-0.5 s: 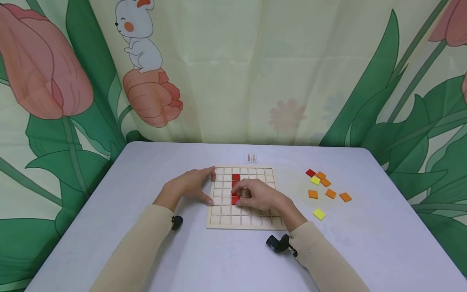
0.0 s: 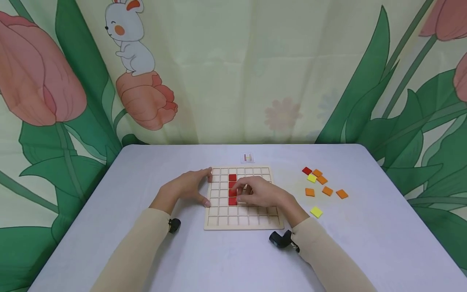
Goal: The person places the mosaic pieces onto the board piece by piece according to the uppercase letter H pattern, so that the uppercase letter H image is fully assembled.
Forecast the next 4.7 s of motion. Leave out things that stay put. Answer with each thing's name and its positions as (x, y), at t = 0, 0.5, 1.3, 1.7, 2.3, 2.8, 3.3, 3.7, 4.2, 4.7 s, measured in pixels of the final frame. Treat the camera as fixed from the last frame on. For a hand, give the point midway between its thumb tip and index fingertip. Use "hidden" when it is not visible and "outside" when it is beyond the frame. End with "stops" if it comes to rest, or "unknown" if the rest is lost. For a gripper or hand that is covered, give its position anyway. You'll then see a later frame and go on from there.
red square tile: (306, 170) (306, 170) (306, 170) (306, 170) (306, 170) (306, 170) (304, 170) (306, 168) (306, 169) (302, 161)
right hand: (238, 197) (253, 192) (285, 181) (296, 177) (306, 168) (305, 166) (303, 168) (306, 168) (306, 169) (305, 162)

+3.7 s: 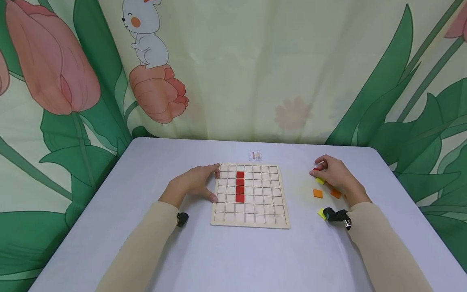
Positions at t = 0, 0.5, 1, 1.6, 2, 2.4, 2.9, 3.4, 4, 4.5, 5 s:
red square tile: (317, 170) (316, 171) (313, 163) (307, 159) (299, 163) (287, 171) (274, 174) (260, 182) (247, 192) (243, 201) (240, 206)
right hand: (315, 169) (316, 170) (315, 163) (310, 160) (301, 166) (289, 172) (275, 177) (262, 185) (247, 195) (242, 205) (241, 208)

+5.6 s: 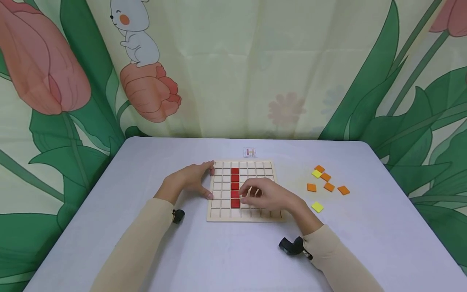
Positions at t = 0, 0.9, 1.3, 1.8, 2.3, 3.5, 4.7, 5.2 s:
yellow square tile: (317, 207) (317, 207) (317, 207) (317, 207) (315, 206) (315, 193) (272, 176) (249, 179)
right hand: (243, 200) (284, 205) (300, 208) (316, 206) (319, 205) (318, 196) (274, 180) (251, 182)

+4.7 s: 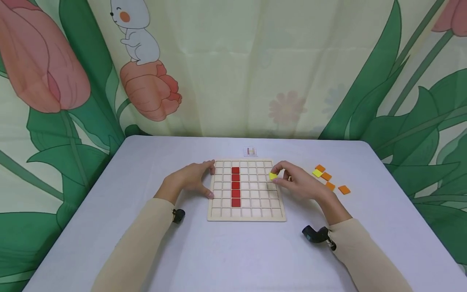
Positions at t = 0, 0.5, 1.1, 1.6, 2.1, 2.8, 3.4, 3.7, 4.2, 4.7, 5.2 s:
yellow square tile: (273, 176) (250, 179) (244, 182) stops
right hand: (275, 179) (252, 182) (246, 185) (246, 186) (247, 187) (258, 182) (282, 173) (290, 171) (306, 171) (313, 173) (317, 175)

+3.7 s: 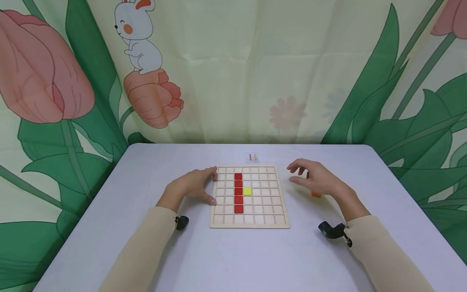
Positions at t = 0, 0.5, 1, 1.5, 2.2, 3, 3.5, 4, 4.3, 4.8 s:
yellow square tile: (320, 177) (320, 177) (320, 177) (320, 178) (319, 174) (312, 169) (295, 173) (277, 178) (269, 181) (260, 188)
right hand: (293, 176) (309, 176) (316, 178) (321, 180) (322, 174) (314, 170) (296, 174) (279, 180) (271, 183) (261, 189)

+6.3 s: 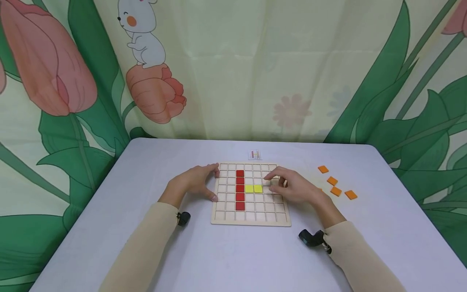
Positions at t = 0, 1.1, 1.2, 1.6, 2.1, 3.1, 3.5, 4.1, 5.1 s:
orange square tile: (317, 191) (317, 191) (317, 191) (317, 191) (317, 191) (317, 184) (310, 176) (293, 175) (269, 171)
right hand: (270, 185) (280, 185) (284, 185) (297, 184) (312, 187) (319, 187) (313, 179) (295, 177) (269, 173)

